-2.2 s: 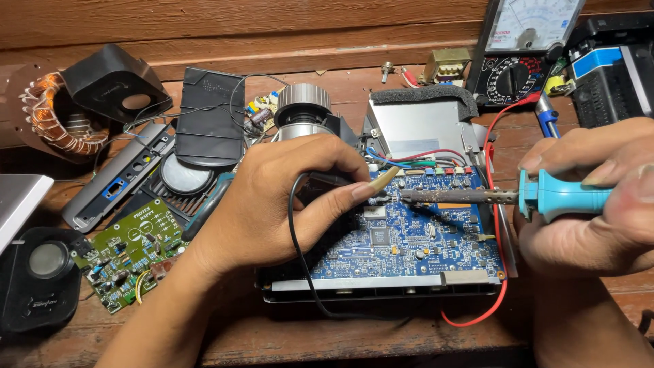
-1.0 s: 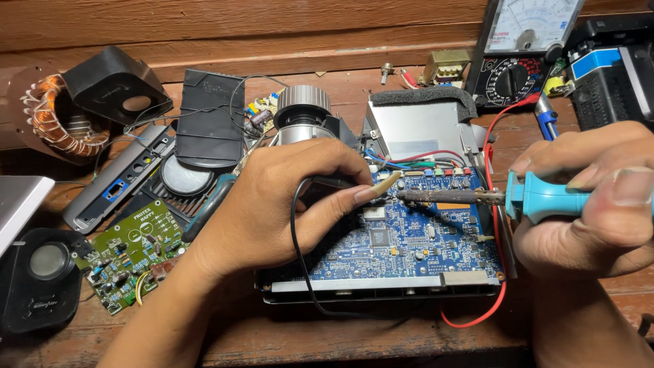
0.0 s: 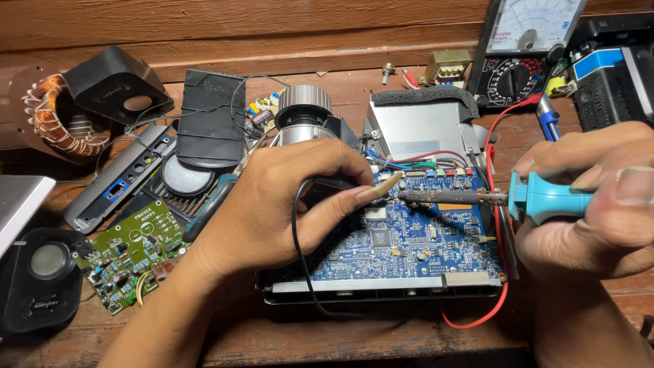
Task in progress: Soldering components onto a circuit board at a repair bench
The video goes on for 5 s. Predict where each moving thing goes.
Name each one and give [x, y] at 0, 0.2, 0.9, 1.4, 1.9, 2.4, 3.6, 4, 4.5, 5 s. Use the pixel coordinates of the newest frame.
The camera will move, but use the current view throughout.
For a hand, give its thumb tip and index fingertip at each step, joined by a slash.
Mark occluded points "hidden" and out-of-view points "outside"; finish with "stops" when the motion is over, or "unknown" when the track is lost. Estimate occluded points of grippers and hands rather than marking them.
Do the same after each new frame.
right hand: [629, 193]/[578, 204] [633, 193]/[578, 202] [630, 175]/[589, 190] [627, 171]/[596, 171] [633, 173]/[598, 176] [631, 174]/[599, 174] [639, 181]/[590, 201] [640, 180]/[590, 200] [637, 180]/[590, 197] [636, 181]/[594, 193]

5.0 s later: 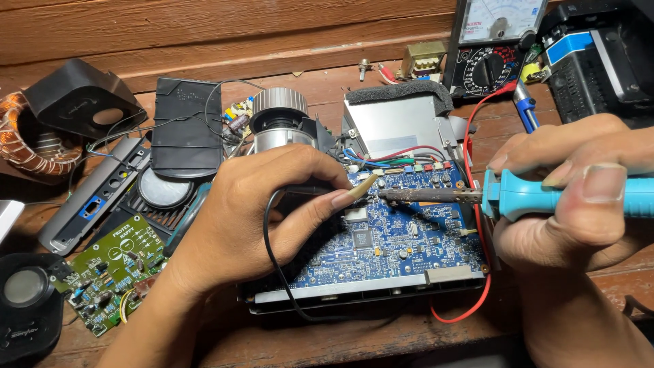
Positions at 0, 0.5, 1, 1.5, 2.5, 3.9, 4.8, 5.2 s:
turquoise-handled soldering iron: [496, 194] [504, 192] [601, 156] [564, 176] [523, 198] stops
black multimeter probe with lead: [320, 191] [319, 192] [323, 186] [321, 188] [329, 199] stops
left hand: [345, 196]/[345, 192] [344, 195]/[345, 193] [341, 192]/[355, 177] [336, 195]/[348, 186] [347, 208]/[356, 197] [350, 213]/[360, 197] stops
right hand: [600, 171]/[564, 183] [563, 194]/[562, 188] [638, 138]/[607, 135] [565, 166]/[576, 174] [573, 191]/[590, 186] [598, 192]/[590, 186] [546, 194]/[589, 184] [526, 211]/[588, 196]

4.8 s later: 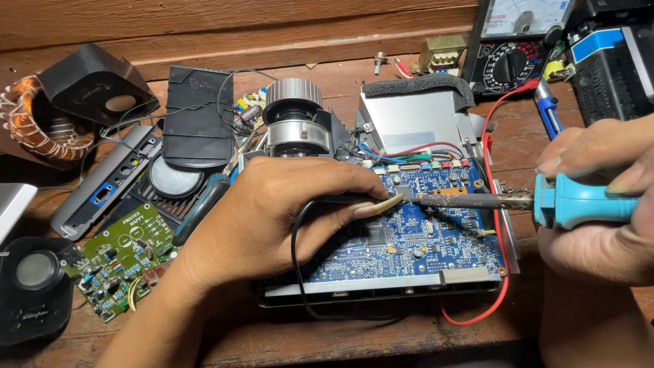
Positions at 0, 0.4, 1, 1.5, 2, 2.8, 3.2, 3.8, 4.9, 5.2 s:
black multimeter probe with lead: [350, 199] [350, 199] [350, 200] [351, 199] [312, 153] [339, 179] stops
left hand: [370, 211]/[381, 195] [369, 210]/[382, 195] [370, 212]/[381, 194] [371, 210]/[381, 195] [329, 153]/[334, 151] [357, 186]/[365, 179] stops
right hand: [574, 197]/[624, 189] [549, 215]/[618, 201] [547, 206]/[630, 192] [543, 206]/[626, 188] [537, 212]/[610, 207] [535, 204]/[585, 201] [547, 195]/[548, 199] [538, 203]/[576, 197] [538, 207]/[549, 200] [535, 202]/[548, 206]

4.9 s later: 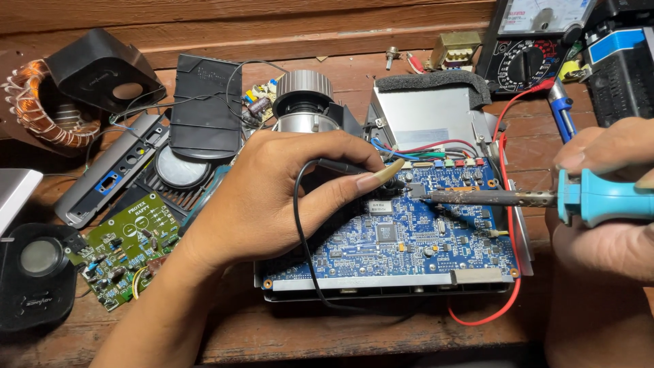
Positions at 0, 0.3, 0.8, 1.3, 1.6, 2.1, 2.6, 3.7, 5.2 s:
turquoise-handled soldering iron: [571, 197] [564, 201] [563, 201] [561, 201] [560, 199] [556, 198] [553, 200] [562, 198] [560, 201]
black multimeter probe with lead: [357, 173] [356, 172] [358, 172] [357, 173] [357, 173] [357, 173] [357, 174] [352, 164] [319, 135]
left hand: [374, 179]/[384, 173] [375, 179]/[385, 174] [375, 178]/[385, 173] [371, 179]/[385, 173] [371, 179]/[383, 174] [371, 179]/[385, 173] [372, 180]/[385, 175] [367, 166]/[377, 160] [321, 122]/[342, 120]
right hand: [553, 210]/[566, 203] [550, 204]/[565, 208] [547, 212]/[615, 200] [546, 211]/[613, 201] [548, 207]/[621, 194] [540, 212]/[618, 197] [538, 213]/[616, 199] [563, 195]/[607, 197] [552, 204]/[609, 198]

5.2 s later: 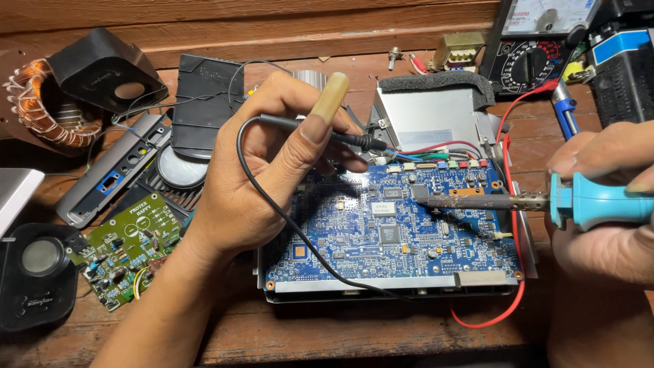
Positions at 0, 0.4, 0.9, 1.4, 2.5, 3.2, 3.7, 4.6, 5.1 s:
black multimeter probe with lead: [323, 134] [326, 135] [329, 137] [331, 140] [332, 143] [336, 145] stops
left hand: [325, 121]/[346, 119] [327, 126]/[345, 118] [329, 127]/[349, 126] [334, 130]/[352, 134] [339, 130]/[361, 129] [342, 134]/[358, 139] [344, 134]/[357, 134] [345, 134]/[354, 138] [345, 133]/[357, 141]
right hand: [556, 204]/[613, 198] [563, 196]/[605, 201] [560, 198]/[568, 214] [564, 199]/[586, 207] [565, 193]/[539, 225] [543, 214]/[586, 177] outside/[636, 194] outside/[589, 222] outside/[596, 217]

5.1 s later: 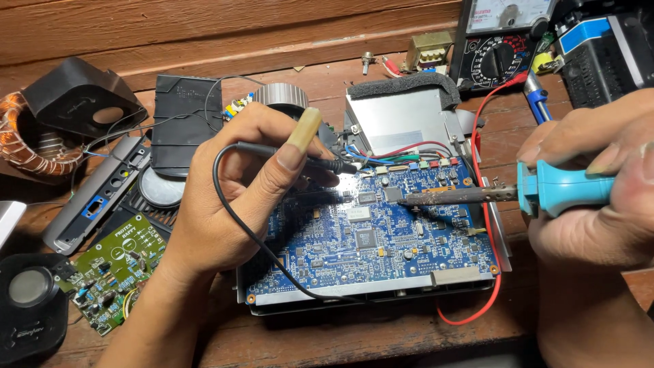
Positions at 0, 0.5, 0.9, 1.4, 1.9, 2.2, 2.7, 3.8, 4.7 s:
turquoise-handled soldering iron: [529, 189] [527, 189] [531, 190] [534, 188] [531, 190] [531, 191] [535, 189] [560, 156] [539, 165]
black multimeter probe with lead: [297, 157] [297, 158] [297, 159] [296, 159] [295, 159] [295, 159] [295, 160] [309, 168] [342, 192]
left hand: [301, 145]/[318, 151] [298, 146]/[319, 151] [298, 147]/[318, 150] [298, 147]/[318, 151] [298, 148]/[319, 149] [298, 148]/[319, 150] [297, 149]/[318, 150] [317, 165]/[328, 162] [349, 202]/[368, 185]
right hand: [620, 144]/[556, 207] [595, 147]/[554, 210] [577, 156]/[583, 201] [523, 200]/[563, 196] [532, 199]/[572, 203] [533, 190]/[578, 198] [525, 204]/[572, 200] [577, 170]/[576, 160] outside/[608, 130]

